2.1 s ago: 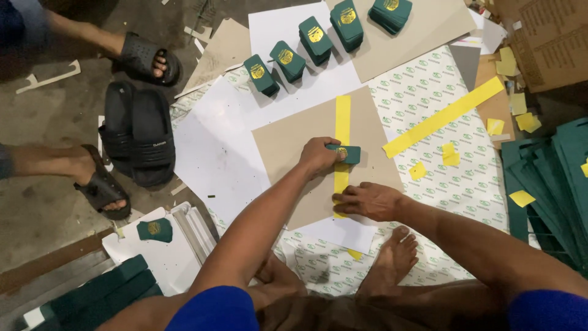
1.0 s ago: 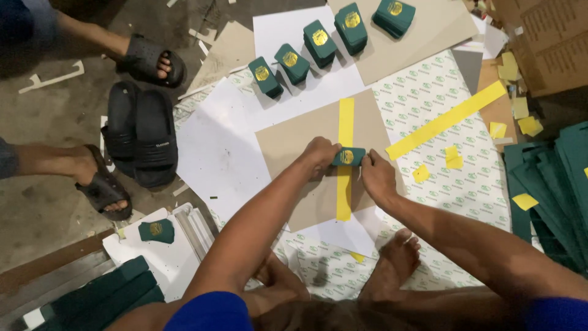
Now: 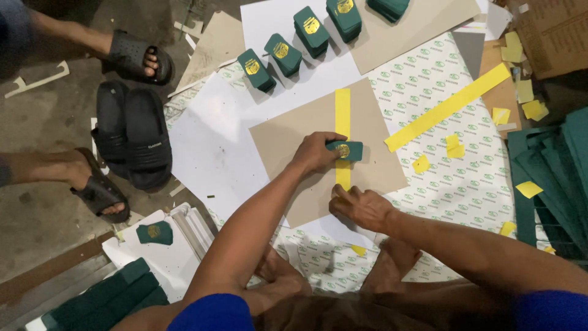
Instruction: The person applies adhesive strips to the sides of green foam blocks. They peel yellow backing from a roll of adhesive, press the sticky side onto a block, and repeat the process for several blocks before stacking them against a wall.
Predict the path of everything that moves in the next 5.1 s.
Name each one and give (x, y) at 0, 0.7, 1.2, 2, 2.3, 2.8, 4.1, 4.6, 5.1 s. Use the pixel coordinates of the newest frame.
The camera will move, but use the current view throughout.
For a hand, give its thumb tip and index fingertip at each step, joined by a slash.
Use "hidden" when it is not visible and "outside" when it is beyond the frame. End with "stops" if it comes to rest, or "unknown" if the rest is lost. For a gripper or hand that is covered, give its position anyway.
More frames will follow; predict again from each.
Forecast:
stack of green tags with gold logo: (345, 151) (345, 153) (344, 155) (343, 151) (345, 151) (355, 137) stops
adhesive strip with yellow backing: (343, 165) (343, 166) (342, 166) (342, 164) (342, 164) (346, 162) (351, 158) stops
left hand: (342, 154)/(343, 140) (342, 156)/(343, 142) (341, 156)/(342, 142) (341, 152)/(327, 149) (343, 156)/(325, 155) (333, 107)/(328, 103) (342, 90)/(341, 91) (345, 93)/(344, 97) (345, 95)/(344, 98)
right hand: (347, 211)/(336, 202) (353, 205)/(341, 202) (355, 199)/(341, 196) (372, 145)/(374, 132) (368, 120)/(367, 102) (347, 119)/(357, 81) (352, 94)/(348, 95) stops

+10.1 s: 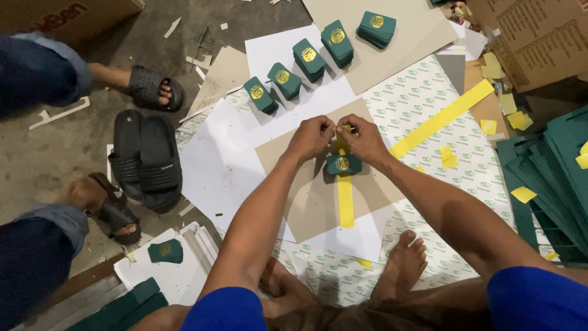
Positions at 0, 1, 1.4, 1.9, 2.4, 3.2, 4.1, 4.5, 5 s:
left hand: (335, 128)/(333, 130) (331, 127)/(331, 130) (334, 128)/(331, 129) (331, 127)/(329, 127) (331, 140)/(331, 127) (336, 142)/(338, 137) (338, 144)/(340, 137) (337, 146)/(331, 148) (336, 145)/(334, 142)
right hand: (339, 130)/(339, 128) (335, 131)/(338, 132) (340, 131)/(339, 133) (338, 132)/(339, 134) (346, 134)/(346, 140) (352, 133)/(352, 141) (354, 138)/(348, 140) (353, 136)/(351, 145) (348, 142)/(348, 144)

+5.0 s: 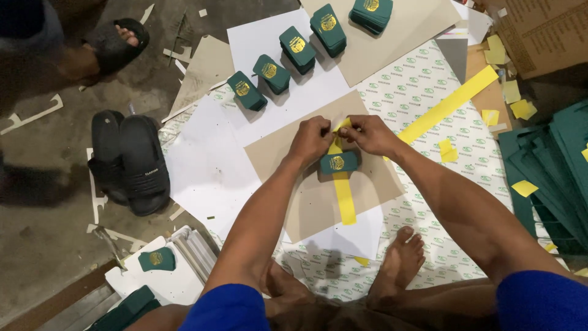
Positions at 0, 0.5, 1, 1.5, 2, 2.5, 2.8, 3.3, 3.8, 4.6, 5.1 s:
small scrap of yellow backing paper: (344, 125) (345, 131) (410, 132) (479, 133) stops
left hand: (330, 134)/(327, 131) (329, 134)/(325, 133) (326, 129)/(322, 129) (302, 147)/(302, 143) (326, 175)/(328, 147) (334, 175)/(327, 143) (333, 181)/(328, 141) (330, 181)/(333, 146) (327, 178)/(331, 151) (334, 160)/(333, 150) (332, 179)/(329, 139)
right hand: (342, 130)/(342, 132) (346, 137)/(350, 140) (466, 108)/(479, 97) (393, 164)/(387, 155) (363, 224)/(345, 217) (349, 228)/(344, 206) (342, 209)/(363, 182) (353, 177)/(345, 162) (354, 174)/(347, 159) (356, 181)/(351, 163) (346, 226)/(363, 224)

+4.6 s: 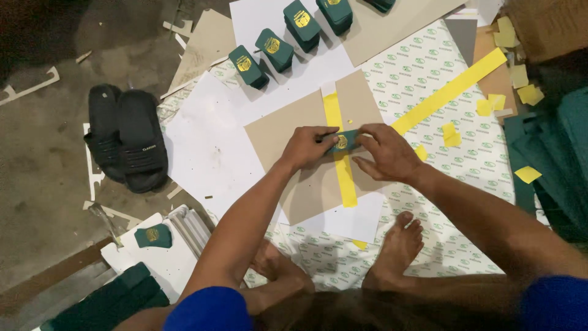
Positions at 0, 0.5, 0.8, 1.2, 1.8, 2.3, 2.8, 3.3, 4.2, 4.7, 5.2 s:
adhesive strip with yellow backing: (342, 158) (346, 157) (346, 160) (344, 160) (345, 162) (344, 161) (344, 161) (344, 161) (342, 162) (339, 163) (338, 144)
left hand: (337, 139)/(335, 130) (334, 159)/(332, 119) (335, 159)/(331, 122) (335, 159)/(329, 123) (337, 166)/(331, 121) (336, 164)/(335, 129) (331, 159)/(334, 134) (330, 162)/(335, 137) (331, 161)/(335, 152) (328, 161)/(334, 152) (328, 163)/(329, 156)
right hand: (359, 161)/(353, 142) (348, 208)/(365, 206) (345, 207)/(364, 202) (346, 208)/(356, 208) (355, 193)/(370, 179) (364, 157)/(362, 142) (361, 154)/(360, 140) (361, 153)/(354, 141) (361, 216)/(339, 208) (352, 203)/(337, 196) (341, 136)/(342, 132)

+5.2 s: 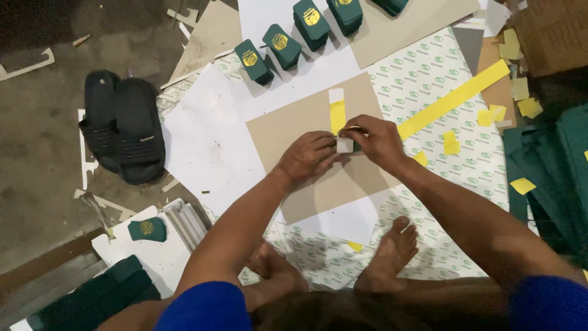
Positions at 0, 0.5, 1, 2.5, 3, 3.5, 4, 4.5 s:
left hand: (332, 160)/(334, 153) (336, 161)/(328, 156) (337, 156)/(335, 144) (336, 147)/(330, 137) (336, 147)/(331, 139) (338, 144)/(330, 136) (336, 145)/(334, 137) (332, 147)/(339, 139)
right hand: (347, 133)/(348, 129) (340, 130)/(346, 121) (340, 129)/(349, 119) (342, 106)/(339, 92) (344, 123)/(349, 119) (348, 132)/(352, 131) (350, 140)/(346, 135) (359, 146)/(347, 143)

